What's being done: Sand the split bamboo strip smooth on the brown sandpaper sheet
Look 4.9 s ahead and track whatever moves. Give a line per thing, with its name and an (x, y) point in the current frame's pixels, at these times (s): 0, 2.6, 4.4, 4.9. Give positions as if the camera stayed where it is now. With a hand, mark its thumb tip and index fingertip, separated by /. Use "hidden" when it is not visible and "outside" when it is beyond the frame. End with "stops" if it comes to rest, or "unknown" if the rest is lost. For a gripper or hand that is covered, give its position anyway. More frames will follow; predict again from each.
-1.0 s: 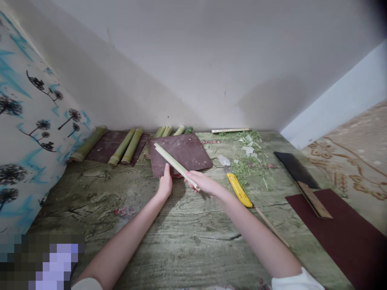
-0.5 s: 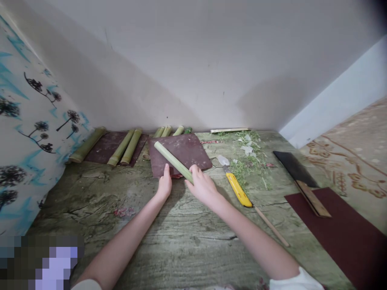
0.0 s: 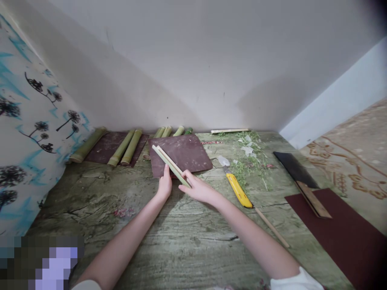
right hand: (181, 187)/(182, 180) (180, 191)/(185, 194) (181, 195)/(184, 194) (180, 196)/(183, 196)

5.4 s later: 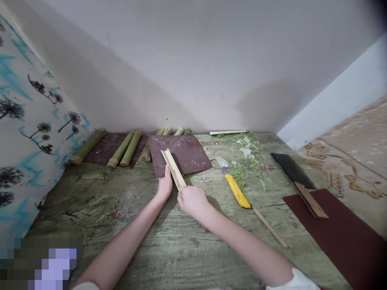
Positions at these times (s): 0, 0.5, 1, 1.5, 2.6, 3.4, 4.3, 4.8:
split bamboo strip: (175, 172) (176, 175) (176, 175) (178, 172) (178, 173) (176, 170) (185, 165) (205, 180)
dusty brown sandpaper sheet: (178, 155) (179, 154) (177, 155) (180, 156) (176, 155) (180, 156) (179, 156) (185, 160)
left hand: (167, 167)/(168, 167) (168, 167)/(167, 163) (167, 167)/(170, 167) (169, 168)/(166, 165) (165, 167)/(165, 168) (167, 167)/(172, 172) (165, 166)/(178, 175) (169, 169)/(171, 169)
right hand: (181, 194)/(184, 194) (184, 198)/(184, 196) (183, 198)/(183, 197) (185, 195)/(186, 194) (182, 198)/(184, 198) (180, 192)/(184, 195) (192, 169)/(195, 179) (208, 190)/(210, 196)

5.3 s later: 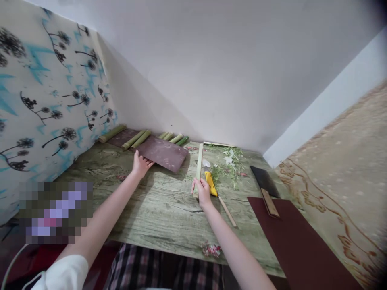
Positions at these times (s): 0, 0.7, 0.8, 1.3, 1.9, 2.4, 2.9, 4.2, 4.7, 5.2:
split bamboo strip: (198, 170) (193, 174) (187, 176) (186, 178) (182, 178) (176, 165) (179, 164) stops
dusty brown sandpaper sheet: (162, 152) (166, 157) (165, 160) (170, 157) (174, 156) (171, 155) (175, 156) (178, 158) hidden hidden
left hand: (141, 152)/(150, 152) (151, 156)/(153, 157) (147, 158)/(158, 159) (167, 163)/(176, 160) (173, 163)/(175, 164) (171, 165)/(174, 168) (172, 166)/(174, 170) (173, 164)/(173, 166) unknown
right hand: (195, 179)/(194, 185) (189, 184)/(193, 191) (185, 188)/(191, 194) (184, 187)/(186, 194) (181, 189)/(186, 196) (176, 176)/(177, 177) (179, 175)/(179, 178) (180, 180)/(181, 182) stops

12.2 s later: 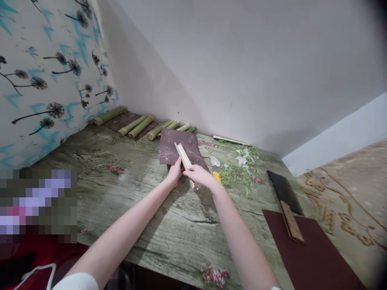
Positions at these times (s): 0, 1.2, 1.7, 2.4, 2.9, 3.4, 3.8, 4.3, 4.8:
right hand: (185, 174)/(187, 179) (180, 168)/(181, 173) unknown

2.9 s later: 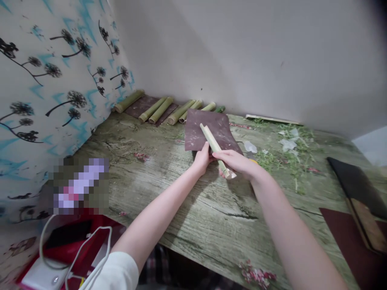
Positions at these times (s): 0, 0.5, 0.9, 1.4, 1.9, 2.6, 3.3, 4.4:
split bamboo strip: (216, 150) (215, 150) (215, 146) (215, 150) (213, 147) (217, 147) (219, 143) (218, 142)
right hand: (212, 155)/(210, 160) (212, 157)/(211, 163) (215, 152)/(209, 158) (218, 154)/(214, 164) (216, 154)/(213, 161) (218, 150)/(216, 160) (216, 148)/(214, 157) (221, 145)/(217, 154)

